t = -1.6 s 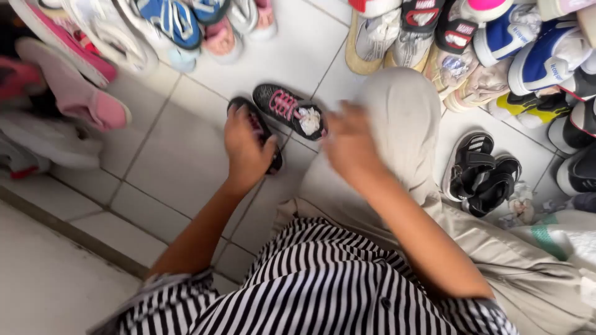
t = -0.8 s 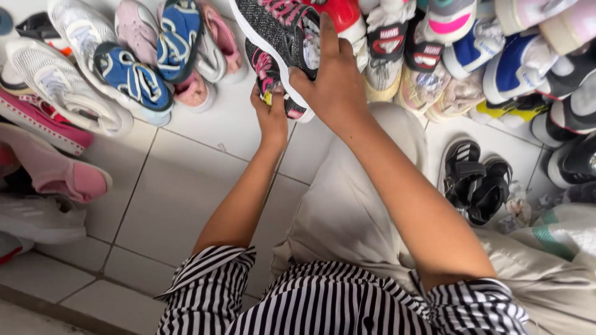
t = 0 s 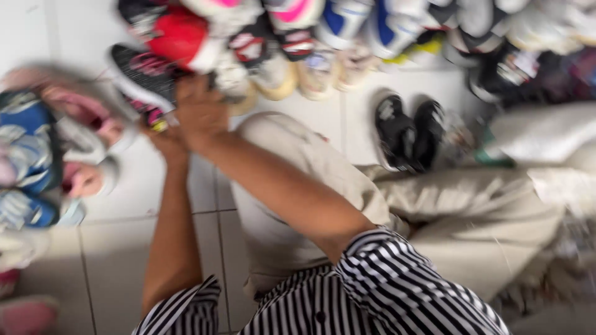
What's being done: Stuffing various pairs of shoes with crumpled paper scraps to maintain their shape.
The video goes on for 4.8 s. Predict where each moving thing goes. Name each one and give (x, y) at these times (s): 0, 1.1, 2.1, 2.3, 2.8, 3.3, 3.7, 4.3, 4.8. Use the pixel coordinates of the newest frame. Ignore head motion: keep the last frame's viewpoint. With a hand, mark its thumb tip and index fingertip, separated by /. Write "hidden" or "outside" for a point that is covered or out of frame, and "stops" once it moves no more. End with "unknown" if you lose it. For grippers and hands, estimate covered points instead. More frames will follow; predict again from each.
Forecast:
black knit sneaker with pink laces: (154, 79) hidden hidden hidden hidden (224, 113) stops
black knit sneaker with pink laces: (154, 114) hidden hidden hidden hidden (201, 138) stops
black sandal with white stripes: (426, 133) (426, 133) (420, 133) (420, 133) (418, 133) (409, 131) (412, 131) (443, 126) (443, 126)
pale lavender paper wad: hidden (454, 159) (454, 159) (454, 159) (445, 161) (436, 163) (465, 148) (425, 162) (455, 152)
left hand: (168, 116)/(139, 110) (419, 158)/(408, 141) (403, 143)/(402, 138) (405, 144)/(403, 137) (398, 144)/(401, 130) (390, 143)/(391, 136) (402, 148)/(400, 134) (438, 132)/(430, 127) (460, 166)/(457, 139)
right hand: (175, 98)/(185, 77) (506, 143)/(508, 147) (482, 116)/(484, 108) (462, 133)/(476, 126) (435, 135)/(468, 115) (434, 168)/(453, 154) (467, 144)/(463, 135) (451, 132)/(428, 134) (454, 131)/(439, 128)

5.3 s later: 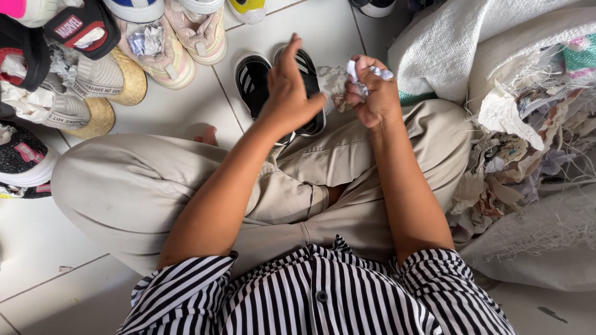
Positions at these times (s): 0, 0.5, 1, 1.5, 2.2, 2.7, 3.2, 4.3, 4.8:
black sandal with white stripes: (303, 86) (299, 81) (300, 79) (298, 80) (293, 76) (295, 76) (295, 79) (294, 73) (306, 84)
pale lavender paper wad: (363, 78) (309, 85) (304, 87) (306, 90) (300, 87) (303, 89) (303, 89) hidden hidden
off-white stained paper wad: (332, 86) (332, 86) (332, 86) (332, 86) (332, 86) (337, 85) (336, 70) (307, 92) (304, 95)
left hand: (324, 97)/(305, 49) (290, 87)/(296, 77) (300, 87)/(300, 77) (302, 92)/(304, 72) (295, 81)/(289, 61) (309, 96)/(296, 62) (290, 83)/(297, 60) (290, 84)/(288, 62) (308, 90)/(307, 60)
right hand: (354, 75)/(356, 67) (313, 90)/(312, 71) (311, 103)/(310, 90) (307, 93)/(321, 79) (305, 97)/(302, 66) (346, 107)/(327, 60) (343, 70)/(339, 62) (303, 100)/(302, 102) (372, 124)/(368, 101)

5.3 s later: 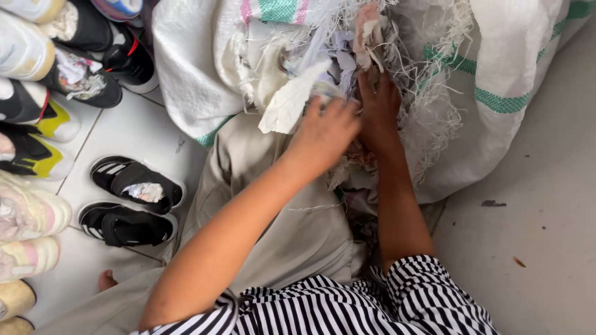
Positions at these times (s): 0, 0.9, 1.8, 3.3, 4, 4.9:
black sandal with white stripes: (138, 182) (138, 182) (138, 182) (125, 185) (132, 184) (130, 179)
bluish-white crumpled paper: (321, 88) (324, 100) (235, 141) (143, 201) (146, 201) (145, 196)
beige crumpled paper: hidden (355, 140) (378, 104) (153, 187) hidden hidden
left hand: (343, 124)/(349, 122) (339, 114)/(330, 81) (248, 146)/(246, 127) (137, 211)/(133, 211) (147, 207)/(134, 204) (150, 203)/(132, 200)
right hand: (346, 112)/(361, 76) (360, 120)/(353, 80) (378, 115)/(394, 114) (154, 195)/(147, 178) (163, 191)/(161, 188) (161, 183)/(155, 171)

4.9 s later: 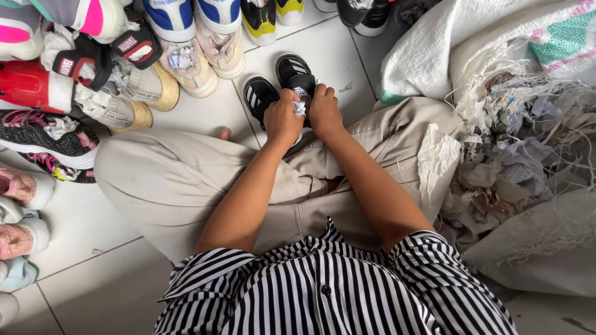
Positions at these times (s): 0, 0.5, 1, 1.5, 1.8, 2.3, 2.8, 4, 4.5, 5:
bluish-white crumpled paper: (299, 105) (301, 103) (309, 103) (306, 104) (305, 98) (305, 99) (306, 102) (309, 103) (307, 104) (308, 97)
left hand: (298, 113)/(293, 101) (300, 111)/(291, 97) (313, 115)/(287, 72) (296, 90)/(291, 75) (296, 89)/(290, 78) (295, 86)/(289, 77) (297, 86)/(290, 77) (300, 101)/(287, 77) (305, 100)/(288, 84) (309, 104)/(311, 106)
right hand: (314, 106)/(319, 94) (310, 114)/(321, 98) (309, 102)/(308, 88) (310, 105)/(304, 91) (306, 106)/(311, 84) (304, 104)/(307, 90) (307, 110)/(308, 97) (318, 94)/(320, 97) (320, 101)/(322, 98) (323, 102)/(326, 102)

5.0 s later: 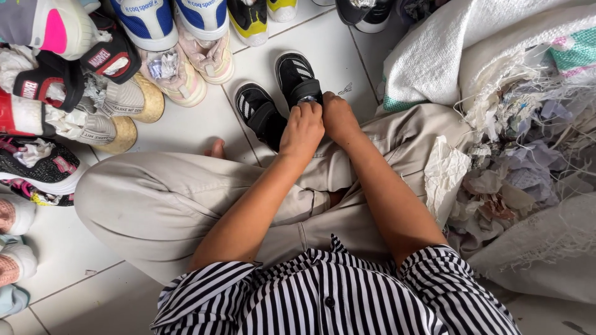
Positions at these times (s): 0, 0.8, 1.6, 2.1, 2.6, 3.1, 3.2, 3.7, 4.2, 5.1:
black sandal with white stripes: (301, 89) (302, 90) (302, 89) (304, 90) (305, 91) (306, 91) (306, 90) (302, 90) (303, 88) (314, 95)
bluish-white crumpled paper: (308, 102) (309, 106) (305, 106) (305, 107) (308, 110) (307, 102) (309, 102) (309, 116) (301, 99) (316, 109)
left hand: (310, 113)/(313, 114) (307, 106)/(293, 93) (307, 124)/(288, 87) (306, 122)/(288, 89) (299, 114)/(291, 88) (308, 104)/(294, 87) (308, 103)/(295, 87) (305, 98)/(290, 84) (304, 106)/(288, 89) (485, 149)/(505, 133)
right hand: (324, 107)/(327, 105) (320, 105)/(326, 104) (307, 101)/(319, 79) (316, 117)/(306, 108) (320, 107)/(310, 96) (320, 107)/(325, 93) (323, 105)/(327, 92) (312, 108)/(321, 92) (307, 123)/(321, 99) (518, 185)/(516, 169)

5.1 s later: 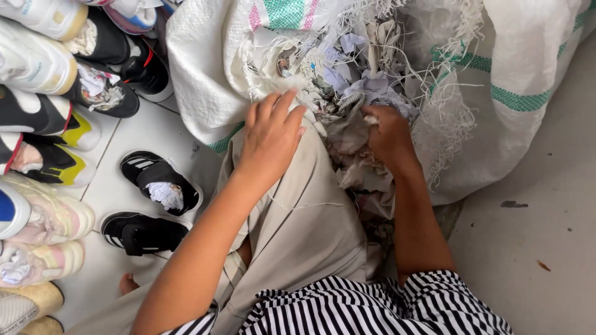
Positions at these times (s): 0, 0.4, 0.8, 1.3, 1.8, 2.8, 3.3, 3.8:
gray crumpled newspaper scrap: (312, 79) (312, 79) (313, 78) (244, 85) (249, 99) (222, 149) (225, 180) (223, 174)
newspaper scrap with red patch: (365, 116) (337, 106) (407, 97) (433, 89) (374, 121) (352, 118) (256, 203) (303, 151)
left hand: (303, 130)/(302, 109) (307, 105)/(306, 84) (314, 89)/(306, 78) (242, 95)/(245, 99) (220, 98)/(242, 87) (202, 144)/(216, 138) (214, 160)/(234, 156) (214, 147)/(215, 151)
right hand: (374, 122)/(362, 109) (326, 123)/(338, 100) (376, 112)/(380, 93) (400, 118)/(402, 92) (348, 132)/(344, 75) (317, 119)/(325, 94) (235, 203)/(227, 172) (290, 159)/(275, 128)

